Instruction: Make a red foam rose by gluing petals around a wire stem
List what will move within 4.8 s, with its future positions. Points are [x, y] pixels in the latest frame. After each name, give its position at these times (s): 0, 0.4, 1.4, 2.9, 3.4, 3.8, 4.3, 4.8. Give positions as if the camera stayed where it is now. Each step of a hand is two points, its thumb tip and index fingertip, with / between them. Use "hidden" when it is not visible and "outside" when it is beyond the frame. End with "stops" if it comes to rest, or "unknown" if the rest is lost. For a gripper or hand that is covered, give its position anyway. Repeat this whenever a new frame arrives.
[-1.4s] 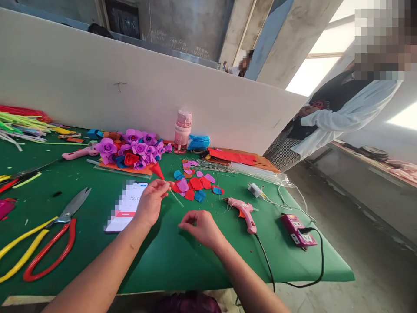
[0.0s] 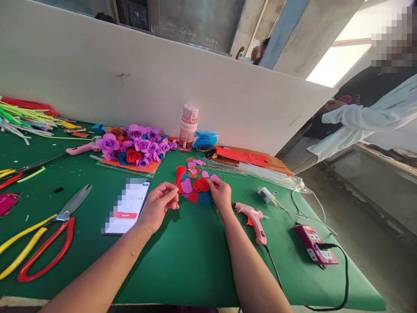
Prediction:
red foam rosebud on wire stem: [180, 175] [180, 174] [186, 185] [171, 172] [180, 190] [195, 200] [198, 210] [199, 209]
red foam petal: [202, 185] [201, 185] [201, 184] [180, 195] [187, 214] [193, 231] [186, 227] [184, 227]
pink hot glue gun with orange trigger: [253, 217] [253, 217] [253, 217] [253, 217] [253, 217] [253, 217] [255, 214] [222, 231]
left hand: [179, 190]/[176, 193] [179, 190]/[177, 194] [183, 193]/[181, 196] [178, 189]/[175, 192] [190, 202]/[184, 203] [195, 218]/[191, 218] [188, 216]/[186, 218] [184, 216]/[185, 219]
right hand: [209, 180]/[206, 183] [209, 180]/[210, 183] [208, 180]/[208, 186] [183, 195]/[189, 198] [222, 198]/[221, 202] [261, 223]/[265, 230] [259, 229]/[260, 225] [225, 244]/[223, 249]

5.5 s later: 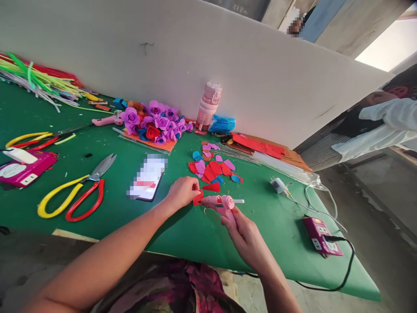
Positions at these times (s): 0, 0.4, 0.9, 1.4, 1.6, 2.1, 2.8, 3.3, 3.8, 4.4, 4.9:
right hand: [224, 217]/[220, 213] [223, 216]/[221, 218] [223, 216]/[221, 219] [224, 216]/[224, 221] [225, 215]/[223, 216] [228, 214]/[226, 217] stops

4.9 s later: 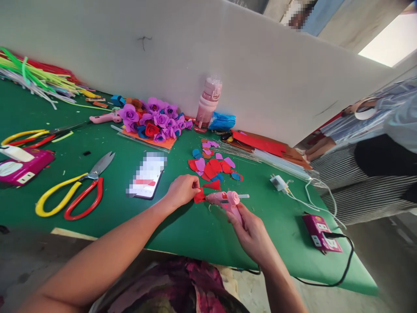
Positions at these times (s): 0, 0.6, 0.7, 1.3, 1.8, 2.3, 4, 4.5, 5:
red foam rosebud on wire stem: [213, 185] [213, 185] [212, 183] [206, 155] [200, 154] [200, 146] [210, 153] [214, 157] [215, 159]
red foam petal: [199, 197] [198, 196] [198, 195] [200, 179] [197, 178] [207, 170] hidden [215, 165] [217, 164]
pink hot glue gun with orange trigger: [227, 201] [242, 201] [251, 199] [267, 202] stops
left hand: [197, 190]/[197, 192] [198, 189]/[198, 191] [198, 187]/[198, 190] [204, 172]/[199, 172] [203, 170]/[197, 171] [195, 159]/[195, 164] [206, 168]/[202, 170] [210, 173]/[205, 175] [210, 174]/[207, 174]
right hand: [230, 212]/[228, 215] [244, 211]/[239, 218] [255, 208]/[247, 214] [252, 183]/[251, 188] [199, 171]/[203, 178] [211, 166]/[209, 173] unknown

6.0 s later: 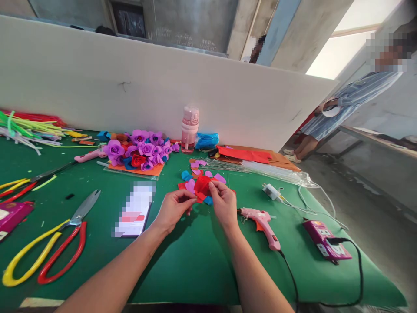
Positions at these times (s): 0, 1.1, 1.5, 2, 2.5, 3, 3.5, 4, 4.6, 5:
left hand: [199, 200]/[197, 200] [201, 200]/[198, 200] [200, 199]/[198, 200] [200, 199]/[197, 200] [200, 199]/[197, 199] [200, 199]/[198, 200] [201, 199]/[198, 200] [200, 198]/[197, 199] [191, 189]/[190, 192] [193, 193]/[191, 195]
right hand: [209, 183]/[205, 187] [211, 183]/[205, 186] [211, 183]/[206, 187] [209, 184]/[204, 187] [209, 184]/[204, 187] [209, 184]/[204, 185] [208, 185]/[203, 185] [197, 193]/[200, 183] [197, 195]/[199, 185] [194, 197]/[196, 187]

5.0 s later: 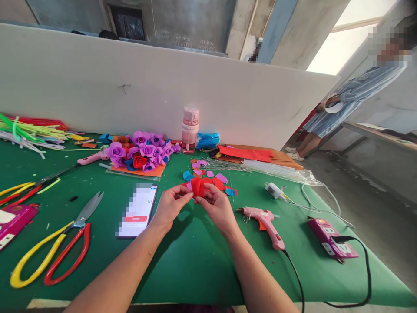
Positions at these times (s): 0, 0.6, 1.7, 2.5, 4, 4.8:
red foam rosebud on wire stem: [197, 187] [198, 185] [191, 184] [192, 187] [189, 185] [188, 184]
red foam petal: [200, 189] [201, 188] [195, 185] [197, 189] [193, 187] [192, 185]
pink hot glue gun with orange trigger: [264, 218] [264, 218] [264, 218] [271, 210] [221, 204] [239, 201]
right hand: [196, 198]/[198, 187] [197, 195]/[200, 183] [269, 206]/[267, 207] [274, 224]/[275, 220] [222, 216]/[217, 208] [239, 212]/[237, 212]

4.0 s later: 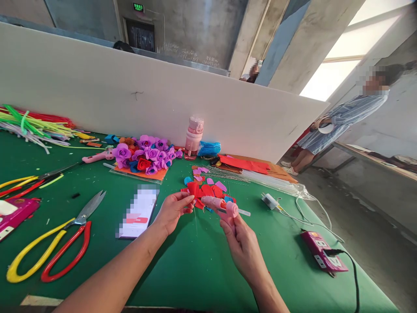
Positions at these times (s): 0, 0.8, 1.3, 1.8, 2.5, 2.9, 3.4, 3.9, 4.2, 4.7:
red foam rosebud on wire stem: [193, 190] [192, 189] [192, 188] [190, 184] [187, 182] [191, 180] [192, 184] [193, 186] stops
red foam petal: [197, 191] [196, 190] [195, 189] [194, 185] [191, 183] [194, 181] hidden hidden hidden hidden
pink hot glue gun with orange trigger: [223, 209] [240, 207] [264, 219] [267, 221] stops
left hand: [196, 196]/[194, 198] [194, 195]/[192, 197] [194, 194]/[192, 196] [192, 191]/[191, 193] [190, 188]/[189, 190] [195, 194]/[194, 194] [198, 197]/[195, 197] [201, 199]/[197, 200] stops
right hand: [224, 221]/[219, 213] [240, 218]/[237, 218] [262, 224]/[265, 232] [226, 191]/[216, 190] [191, 204]/[191, 208] [192, 203]/[192, 207] [215, 188]/[197, 190] [212, 190]/[198, 193] [200, 200]/[197, 197] [203, 202]/[197, 195]

